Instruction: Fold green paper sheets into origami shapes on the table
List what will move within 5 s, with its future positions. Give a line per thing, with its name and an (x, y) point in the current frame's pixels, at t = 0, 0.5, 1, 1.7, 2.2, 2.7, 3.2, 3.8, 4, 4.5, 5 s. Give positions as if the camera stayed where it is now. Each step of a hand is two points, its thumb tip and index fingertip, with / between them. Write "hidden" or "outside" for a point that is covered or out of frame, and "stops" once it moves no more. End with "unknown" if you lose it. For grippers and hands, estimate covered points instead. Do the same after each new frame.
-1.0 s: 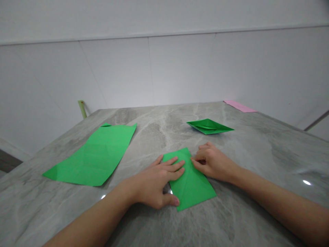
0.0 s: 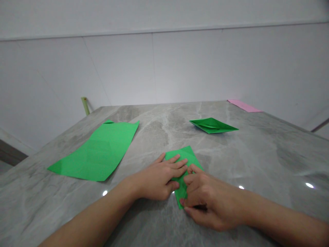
green origami paper with diagonal creases: (184, 177) (183, 176) (184, 177) (188, 178) (191, 177) (193, 184) (177, 159) (175, 160) stops
left hand: (177, 188)/(194, 170) (176, 189)/(195, 169) (176, 190)/(195, 171) (176, 190)/(191, 169) (175, 189)/(190, 168) (174, 197)/(196, 179) (177, 181)/(176, 153) (182, 189)/(175, 152) (180, 186)/(176, 154) (179, 188)/(180, 158) (173, 184)/(183, 160)
right hand: (189, 211)/(203, 216) (187, 211)/(195, 218) (189, 202)/(201, 209) (194, 178)/(203, 184) (194, 162)/(203, 171) (193, 157)/(186, 153) (191, 160)/(187, 156) (200, 169)/(180, 161) (196, 172)/(179, 169) (187, 180)/(184, 177) (186, 167)/(177, 164)

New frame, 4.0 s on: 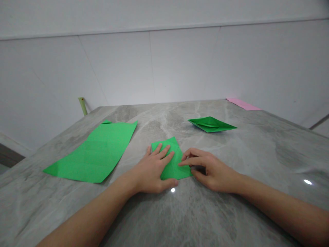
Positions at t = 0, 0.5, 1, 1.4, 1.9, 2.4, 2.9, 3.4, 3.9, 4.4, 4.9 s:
green origami paper with diagonal creases: (173, 161) (174, 163) (173, 161) (175, 159) (189, 160) (188, 167) (185, 175) (186, 178) (187, 181) stops
left hand: (179, 186)/(174, 153) (178, 188)/(179, 158) (172, 184)/(181, 159) (177, 177)/(185, 156) (177, 159)/(175, 145) (173, 169)/(179, 161) (172, 171)/(174, 151) (172, 175)/(171, 149) unknown
right hand: (195, 172)/(177, 169) (186, 180)/(182, 177) (185, 167)/(175, 164) (190, 157)/(183, 159) (190, 152)/(188, 142) (189, 160)/(188, 158) (194, 168)/(173, 153) (194, 172)/(172, 159) (199, 177)/(171, 166) stops

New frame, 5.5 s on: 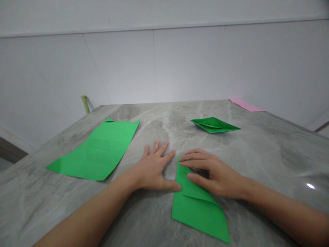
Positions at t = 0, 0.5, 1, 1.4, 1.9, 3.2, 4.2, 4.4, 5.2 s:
green origami paper with diagonal creases: (196, 200) (197, 202) (198, 203) (198, 205) (192, 195) (188, 192) (175, 185) (177, 185) (174, 191)
left hand: (181, 193)/(175, 151) (184, 196)/(180, 158) (182, 197)/(181, 170) (182, 200)/(186, 176) (182, 185)/(181, 169) (175, 174)/(183, 165) (158, 167)/(180, 160) (160, 169)/(182, 161) (163, 182)/(194, 170)
right hand: (188, 179)/(177, 169) (184, 176)/(180, 157) (184, 174)/(179, 163) (186, 176)/(180, 168) (182, 168)/(176, 158) (197, 182)/(212, 192) (198, 182)/(219, 191) (186, 184)/(191, 177) (185, 197)/(185, 173)

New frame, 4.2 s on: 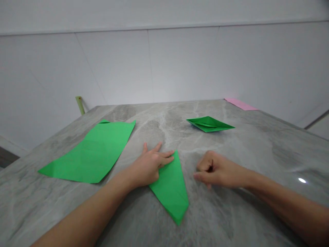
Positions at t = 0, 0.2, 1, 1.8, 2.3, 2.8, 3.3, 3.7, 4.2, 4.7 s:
left hand: (155, 168)/(177, 160) (157, 170)/(179, 161) (160, 182)/(190, 170) (181, 205)/(188, 172) (179, 205)/(192, 184) (180, 217)/(193, 182) (179, 217)/(192, 172) (178, 216)/(192, 172) (178, 214)/(192, 172) (171, 185)/(190, 170)
right hand: (194, 181)/(214, 189) (182, 184)/(187, 177) (182, 196)/(181, 172) (186, 172)/(188, 158) (190, 159)/(193, 150) (192, 151)/(194, 148) (192, 154)/(194, 147) (195, 153)/(195, 147) stops

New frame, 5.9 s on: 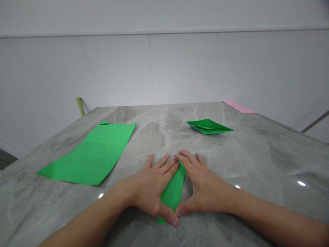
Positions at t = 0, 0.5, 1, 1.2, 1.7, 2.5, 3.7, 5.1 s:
green origami paper with diagonal creases: (172, 190) (170, 175) (163, 167) (163, 167) (175, 168) (176, 183) (179, 177) (185, 170)
left hand: (181, 226)/(182, 162) (177, 186)/(181, 165) (178, 182)/(179, 170) (177, 180)/(180, 167) (176, 169)/(171, 179) (177, 158)/(166, 173) (189, 160)/(191, 167) (195, 168)/(189, 143)
right hand: (177, 212)/(172, 157) (181, 177)/(184, 168) (183, 184)/(185, 177) (184, 182)/(182, 174) (189, 154)/(192, 160) (182, 160)/(193, 174) (189, 162)/(187, 176) (196, 166)/(195, 160)

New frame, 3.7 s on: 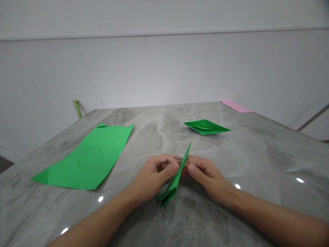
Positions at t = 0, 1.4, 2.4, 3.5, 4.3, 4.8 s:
green origami paper with diagonal creases: (175, 180) (181, 173) (182, 185) (185, 185) (184, 187) (183, 188)
left hand: (184, 164)/(188, 170) (191, 171)/(185, 145) (174, 176)/(181, 171) (183, 180)/(184, 168) (176, 175)/(181, 155) (179, 177)/(183, 159)
right hand: (185, 166)/(184, 179) (191, 169)/(191, 163) (183, 172)/(177, 157) (183, 167)/(176, 152) (188, 171)/(180, 166) (194, 179)/(185, 183)

